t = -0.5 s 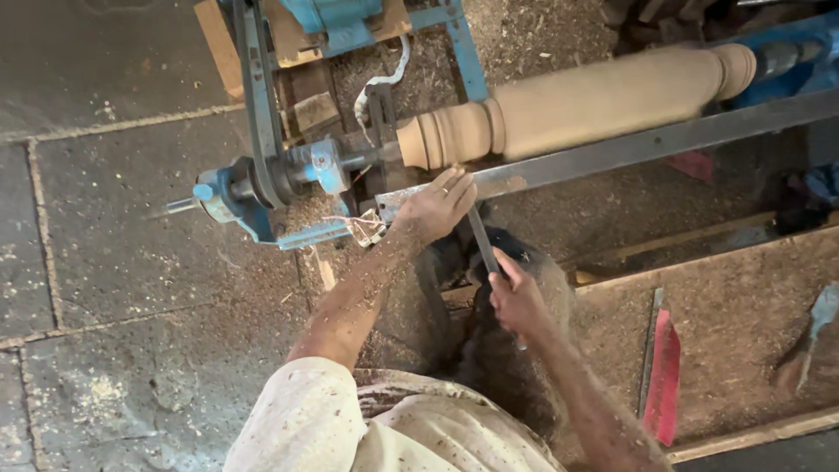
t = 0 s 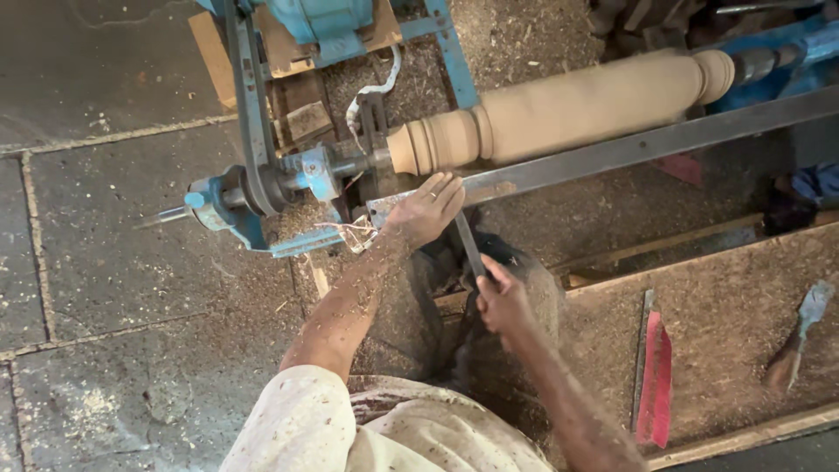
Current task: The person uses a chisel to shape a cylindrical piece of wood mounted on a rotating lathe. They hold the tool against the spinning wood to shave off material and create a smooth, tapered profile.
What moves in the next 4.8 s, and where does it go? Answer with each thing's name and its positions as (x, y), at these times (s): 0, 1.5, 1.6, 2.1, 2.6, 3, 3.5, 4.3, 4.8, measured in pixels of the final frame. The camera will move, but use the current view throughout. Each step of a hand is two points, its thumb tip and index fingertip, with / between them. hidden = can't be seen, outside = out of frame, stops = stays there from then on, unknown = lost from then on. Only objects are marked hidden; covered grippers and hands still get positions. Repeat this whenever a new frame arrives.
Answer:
long flat metal chisel: (472, 252) (475, 267) (487, 263) (455, 234) (446, 263) (443, 258) (441, 258) (446, 261) (485, 256)
left hand: (450, 211)/(459, 187) (459, 222)/(480, 198) (461, 243)/(478, 211) (456, 259)/(456, 263) (422, 229)/(439, 204) (424, 224)/(435, 198) (424, 222)/(433, 197) (426, 225)/(438, 199) (449, 219)/(464, 194)
right hand: (479, 278)/(477, 256) (471, 283)/(473, 260) (471, 283)/(473, 262) (453, 291)/(461, 257) (449, 287)/(451, 264) (445, 283)/(445, 259) (443, 283)/(444, 259) (448, 282)/(446, 259) (489, 272)/(487, 250)

